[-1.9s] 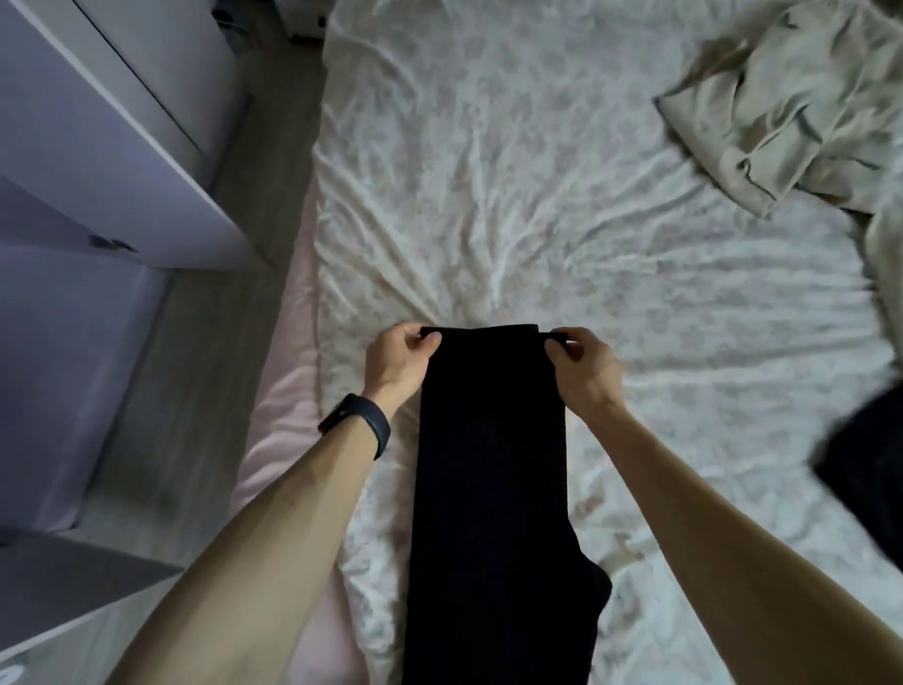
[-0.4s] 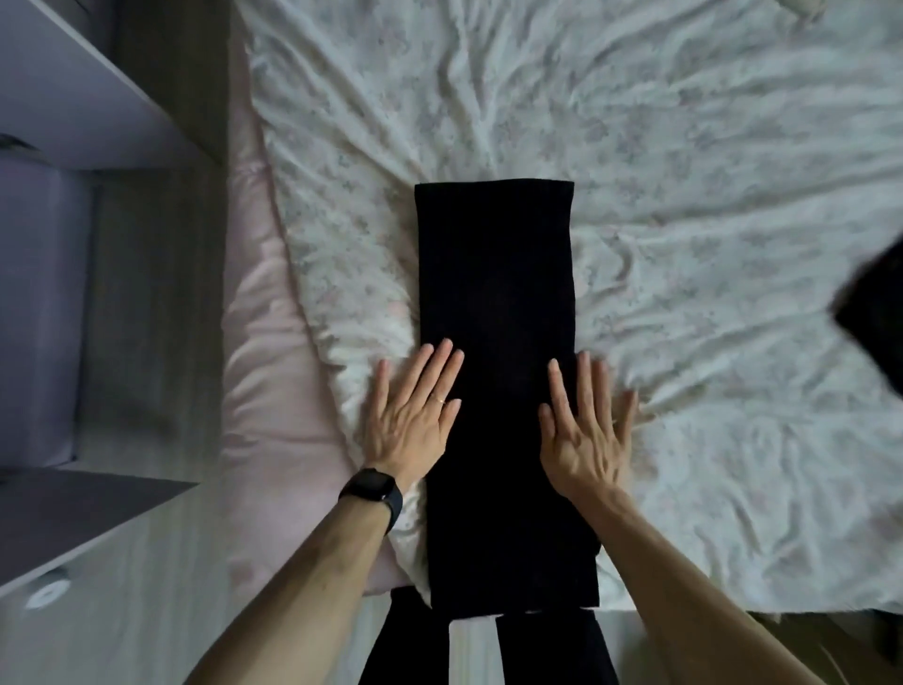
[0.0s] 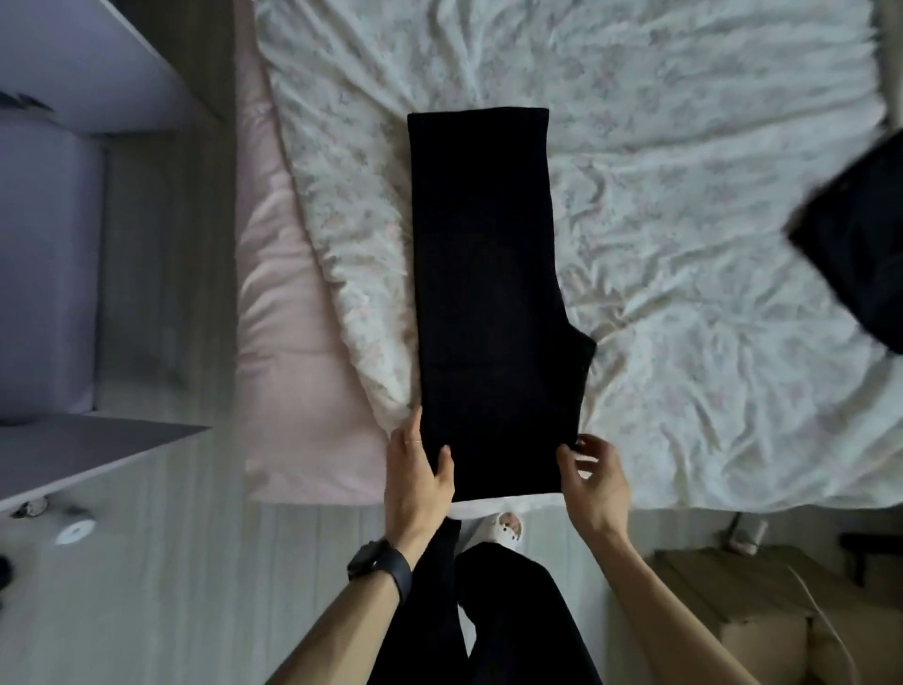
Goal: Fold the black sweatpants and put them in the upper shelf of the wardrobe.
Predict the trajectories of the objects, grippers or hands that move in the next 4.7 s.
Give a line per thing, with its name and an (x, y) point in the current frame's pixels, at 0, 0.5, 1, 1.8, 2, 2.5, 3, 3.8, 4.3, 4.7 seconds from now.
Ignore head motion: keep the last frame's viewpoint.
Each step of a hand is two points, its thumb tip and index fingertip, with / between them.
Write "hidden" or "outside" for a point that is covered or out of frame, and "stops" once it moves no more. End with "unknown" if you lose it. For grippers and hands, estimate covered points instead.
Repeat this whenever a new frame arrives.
black trousers: (491, 311) (494, 324) (513, 380) (523, 565) (527, 544) (513, 424) (506, 388) (496, 376) stops
left hand: (447, 447)/(419, 406) (449, 484)/(436, 486) (451, 541)/(423, 519) outside (474, 644)/(449, 628) (437, 345)/(426, 358) (437, 277)/(421, 285) (481, 340)/(477, 291) (468, 339)/(467, 293) (498, 367)/(511, 325)
right hand: (562, 446)/(577, 438) (553, 470)/(563, 472) (603, 514)/(609, 526) outside (665, 669)/(647, 596) (589, 343)/(588, 342) (566, 288)/(571, 298) (497, 325)/(506, 284) (530, 333)/(565, 293) (563, 427)/(604, 403)

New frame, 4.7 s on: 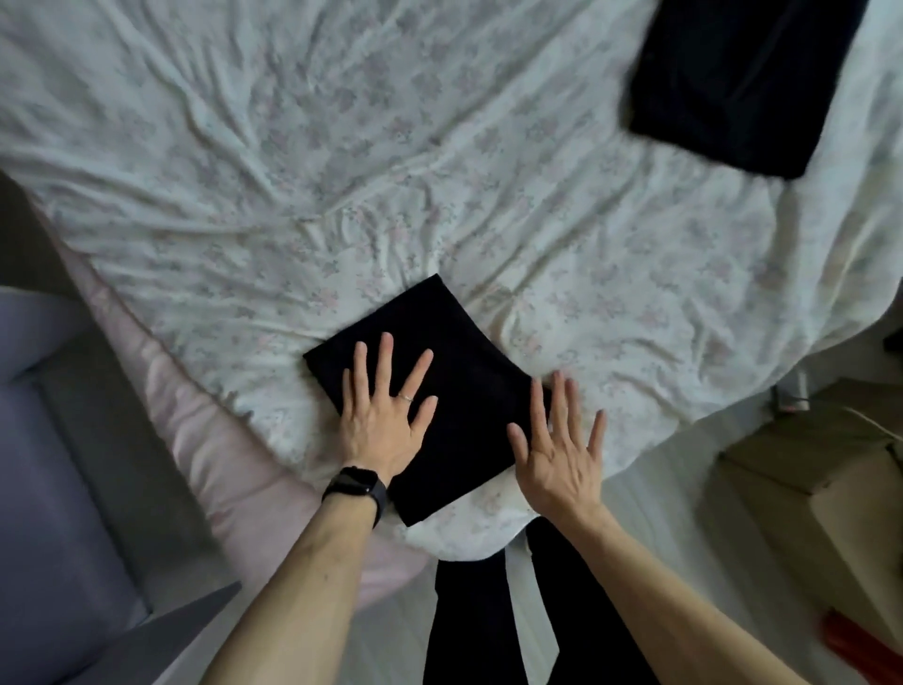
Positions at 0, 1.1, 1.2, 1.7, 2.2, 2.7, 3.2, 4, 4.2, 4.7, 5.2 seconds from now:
black trousers: (444, 395) (459, 380) (449, 384) (452, 376) (452, 376) (458, 374) (455, 371) (442, 394) (288, 481) hidden hidden
left hand: (428, 398)/(420, 352) (387, 412)/(384, 409) (386, 419)/(362, 413) (401, 423)/(371, 383) (435, 405)/(406, 361) (367, 408)/(333, 398) (370, 419)/(353, 390) (311, 472)/(246, 406) outside unknown
right hand: (517, 424)/(545, 379) (533, 318)/(547, 303) (521, 344)/(538, 300) (502, 376)/(505, 321) (460, 314)/(466, 263) (522, 327)/(541, 283) (534, 341)/(520, 293) (571, 351)/(548, 269) (526, 379)/(455, 222) unknown

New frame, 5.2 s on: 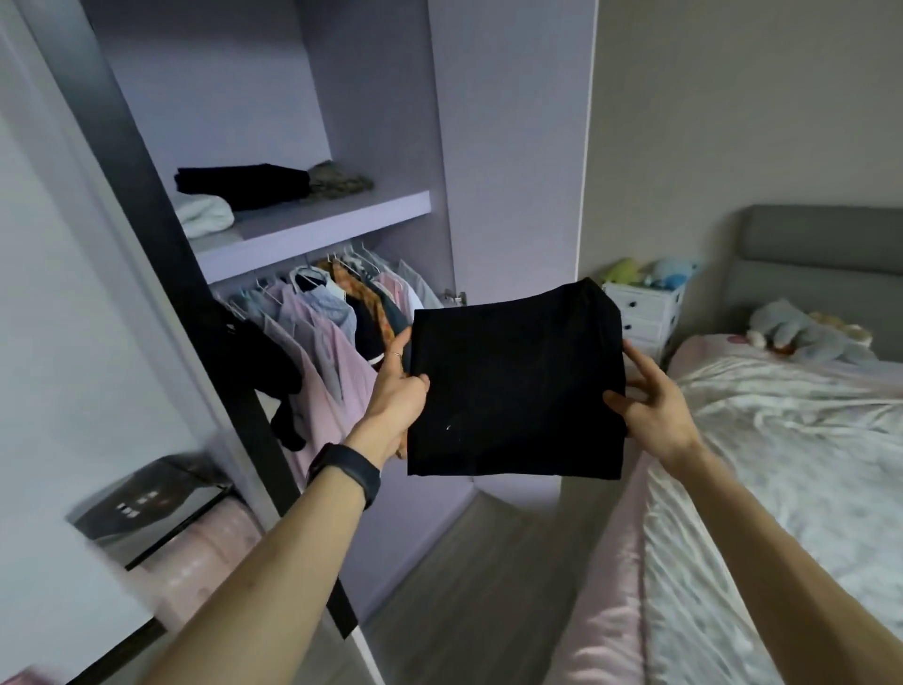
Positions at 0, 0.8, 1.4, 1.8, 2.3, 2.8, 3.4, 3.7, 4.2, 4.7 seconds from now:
black trousers: (518, 386) (462, 224) (377, 165) (306, 117) (246, 119) (256, 141) (259, 147) (265, 141) stops
left hand: (423, 378)/(423, 320) (396, 239)/(390, 197) (310, 183)/(296, 145) (229, 129)/(221, 90) (180, 135)/(168, 113) (193, 159)/(186, 151) (192, 167)/(196, 168) (206, 146)/(183, 139) (228, 157)/(209, 153) (230, 152)/(213, 147)
right hand: (606, 391)/(615, 331) (528, 225)/(527, 182) (414, 180)/(411, 148) (340, 136)/(333, 107) (278, 124)/(273, 113) (282, 150)/(281, 150) (282, 160)/(282, 160) (280, 149)/(283, 151) (236, 158)/(235, 151) (244, 149)/(244, 144)

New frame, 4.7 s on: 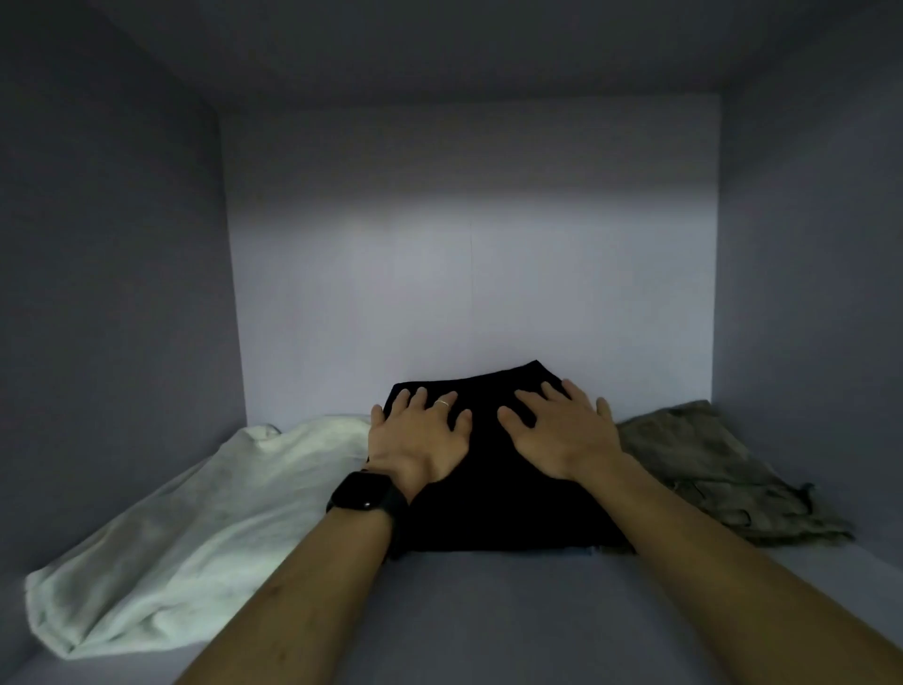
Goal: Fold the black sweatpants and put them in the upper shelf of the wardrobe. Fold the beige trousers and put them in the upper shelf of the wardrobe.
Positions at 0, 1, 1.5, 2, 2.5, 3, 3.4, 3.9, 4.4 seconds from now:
left hand: (468, 409)/(454, 386) (465, 639)/(443, 531) unknown
right hand: (500, 407)/(518, 384) (555, 635)/(538, 535) unknown

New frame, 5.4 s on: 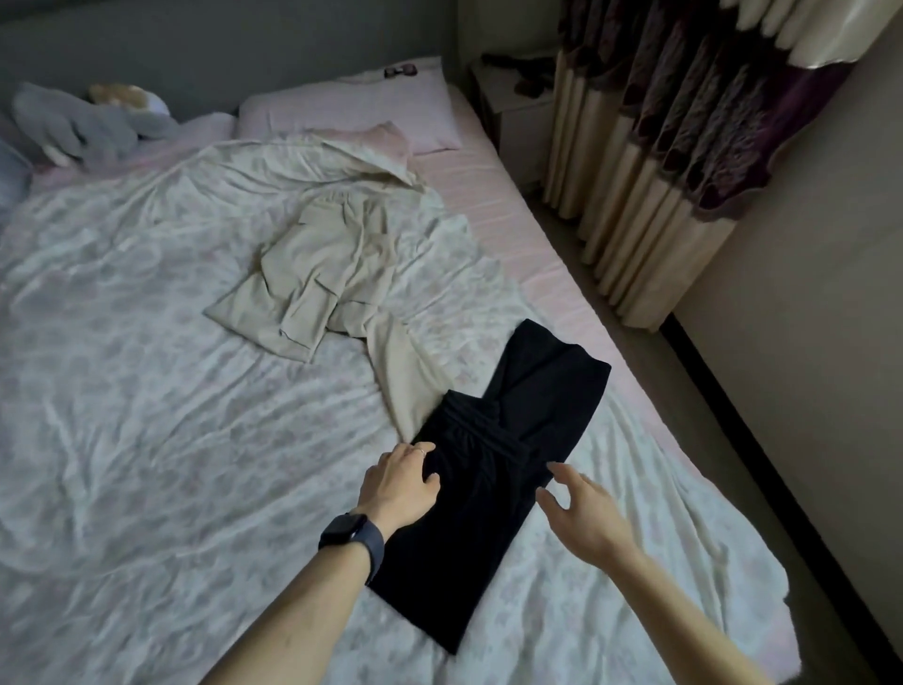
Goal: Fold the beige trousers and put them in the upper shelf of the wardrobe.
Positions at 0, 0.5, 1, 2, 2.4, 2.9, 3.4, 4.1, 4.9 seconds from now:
black drawstring sweatpants: (487, 473) (491, 456) (488, 467) (350, 592) outside hidden hidden hidden outside
left hand: (435, 469)/(432, 440) (515, 466)/(490, 442) (447, 462)/(450, 449) outside outside unknown
right hand: (540, 488)/(550, 463) (504, 445)/(507, 456) (485, 415)/(505, 414) outside unknown

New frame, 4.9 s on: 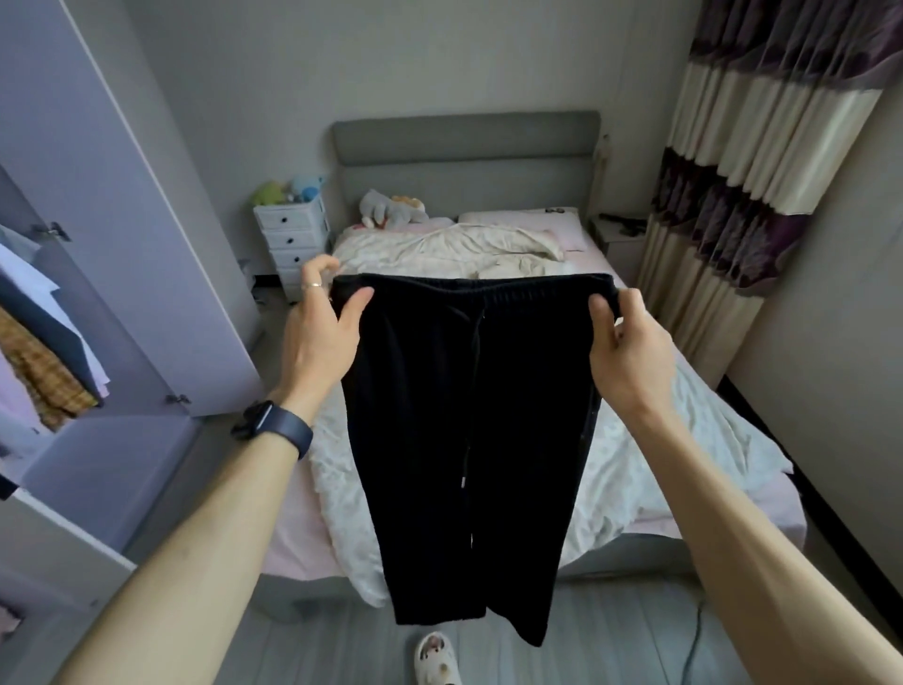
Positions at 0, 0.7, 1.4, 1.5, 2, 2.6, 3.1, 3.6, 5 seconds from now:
black drawstring sweatpants: (468, 445) (456, 403) (453, 447) (452, 434) (448, 421) (461, 437) (453, 450) stops
left hand: (367, 290)/(343, 274) (374, 249)/(369, 254) (398, 295)/(393, 294) (396, 279)/(391, 279) (401, 288)/(398, 286) (407, 322)/(403, 321) (441, 350)/(437, 337) (413, 393)/(405, 393) (472, 554)/(466, 557)
right hand: (599, 301)/(607, 322) (500, 249)/(505, 251) (490, 296)/(489, 292) (485, 276)/(485, 274) (476, 286)/(479, 286) (472, 318)/(476, 320) (449, 351)/(454, 342) (494, 403)/(501, 393) (533, 554)/(535, 566)

